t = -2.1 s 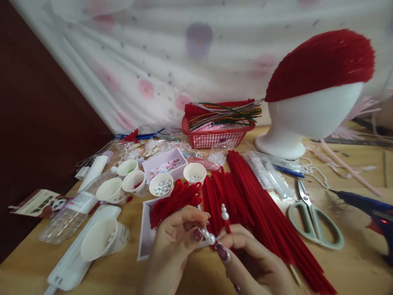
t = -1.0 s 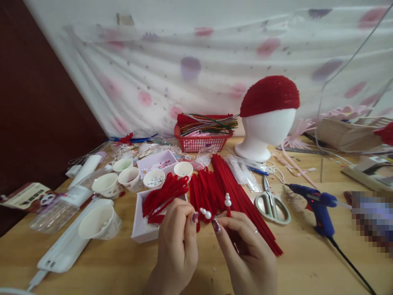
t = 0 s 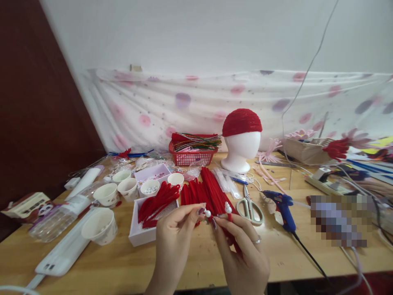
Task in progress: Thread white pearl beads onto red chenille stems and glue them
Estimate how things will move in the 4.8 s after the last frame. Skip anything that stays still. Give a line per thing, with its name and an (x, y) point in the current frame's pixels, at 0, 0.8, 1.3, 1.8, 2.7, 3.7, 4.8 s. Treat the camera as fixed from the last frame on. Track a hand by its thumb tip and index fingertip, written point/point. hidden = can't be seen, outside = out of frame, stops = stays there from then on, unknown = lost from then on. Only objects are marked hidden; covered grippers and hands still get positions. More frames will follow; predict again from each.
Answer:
folded red chenille stem with pearl tips: (228, 230) (233, 225) (229, 219) (226, 214) (210, 214) (203, 209) (216, 230)
left hand: (199, 207)/(203, 208) (186, 203)/(192, 220) unknown
right hand: (221, 224)/(216, 223) (225, 215)/(220, 213) (219, 205)/(215, 206) (227, 205)/(221, 211) (207, 205)/(207, 209) (196, 199)/(196, 212) (208, 217)/(204, 221)

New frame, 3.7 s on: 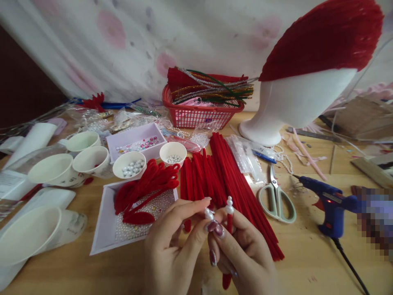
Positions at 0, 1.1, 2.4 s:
folded red chenille stem with pearl tips: (228, 242) outside outside
left hand: (206, 216)/(210, 203) (227, 267)/(226, 262) (233, 293)/(229, 293)
right hand: (215, 221)/(209, 233) (246, 282)/(228, 268) outside/(226, 288)

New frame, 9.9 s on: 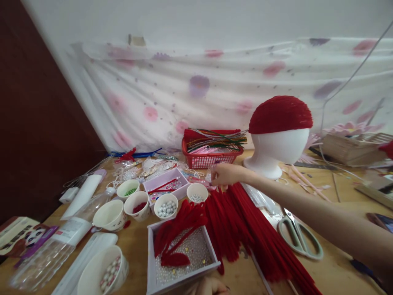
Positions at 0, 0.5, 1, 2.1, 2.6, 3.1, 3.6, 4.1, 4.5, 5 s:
plain folded red chenille stem: hidden hidden (231, 194) (257, 262) (263, 283) (267, 258) (254, 239) (250, 234) (247, 230) (241, 227)
right hand: (207, 185)/(214, 186) (216, 191)/(221, 194) (230, 193)/(230, 189) (257, 244)/(256, 237) (262, 257)/(259, 250) (258, 230)/(244, 234) (239, 216)/(239, 227) (238, 215)/(235, 225) (234, 211)/(230, 227) (230, 209)/(230, 229)

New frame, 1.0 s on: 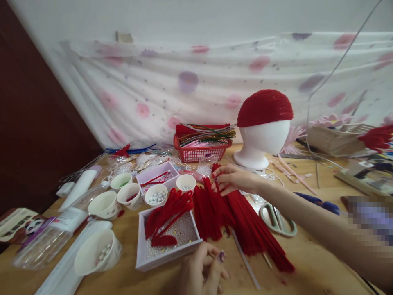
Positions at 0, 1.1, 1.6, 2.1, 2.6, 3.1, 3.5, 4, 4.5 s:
plain folded red chenille stem: (216, 182) (233, 237) (237, 253) (239, 231) (230, 217) (228, 214) (223, 209) (217, 206) (214, 204)
left hand: (222, 246)/(222, 257) (237, 254)/(237, 253) (231, 272)/(241, 280) unknown
right hand: (215, 181)/(215, 178) (230, 220)/(233, 216) (234, 230)/(234, 226) (232, 209)/(223, 214) (218, 198)/(220, 209) (217, 198)/(217, 208) (211, 193)/(210, 209) (207, 191)/(209, 209) (203, 188)/(209, 210)

